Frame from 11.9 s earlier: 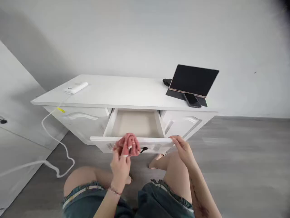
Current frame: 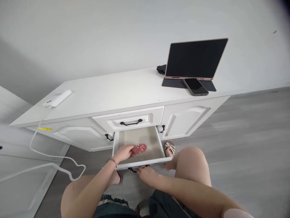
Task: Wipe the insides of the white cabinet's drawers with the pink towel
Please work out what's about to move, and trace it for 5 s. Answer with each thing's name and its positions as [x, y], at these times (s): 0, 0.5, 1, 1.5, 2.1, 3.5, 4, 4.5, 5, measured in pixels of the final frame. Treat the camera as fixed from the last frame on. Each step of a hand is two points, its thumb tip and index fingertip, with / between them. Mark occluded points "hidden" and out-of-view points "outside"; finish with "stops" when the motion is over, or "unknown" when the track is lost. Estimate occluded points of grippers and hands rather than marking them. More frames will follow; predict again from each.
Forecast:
pink towel: [138, 150] [94, 181] [106, 168] [116, 159] [144, 149] [139, 157] [140, 156] [140, 155] [141, 153]
white drawer with black handle: [136, 152] [135, 154] [132, 148] [134, 146] [137, 143] hidden [136, 144] stops
left hand: [134, 153]/[139, 152] [96, 182]/[93, 176] unknown

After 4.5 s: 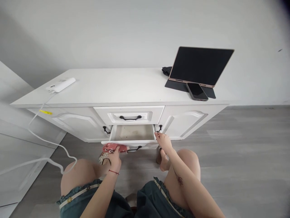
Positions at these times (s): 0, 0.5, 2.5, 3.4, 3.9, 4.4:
pink towel: [135, 150] [136, 148] hidden [112, 141] [104, 149] [116, 149]
white drawer with black handle: [131, 137] [132, 138] [130, 136] [131, 129] stops
right hand: [156, 133]/[157, 138] [156, 133]/[157, 138] [132, 146]/[130, 145] [132, 133]/[132, 132] [137, 153]/[136, 149] [149, 149]/[144, 146]

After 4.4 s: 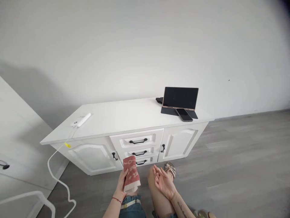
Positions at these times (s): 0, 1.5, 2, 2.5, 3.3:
pink towel: [131, 173] hidden hidden [136, 183] [129, 201]

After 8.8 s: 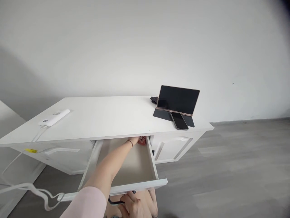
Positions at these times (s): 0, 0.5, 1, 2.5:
pink towel: hidden [134, 159] [120, 174] [121, 193]

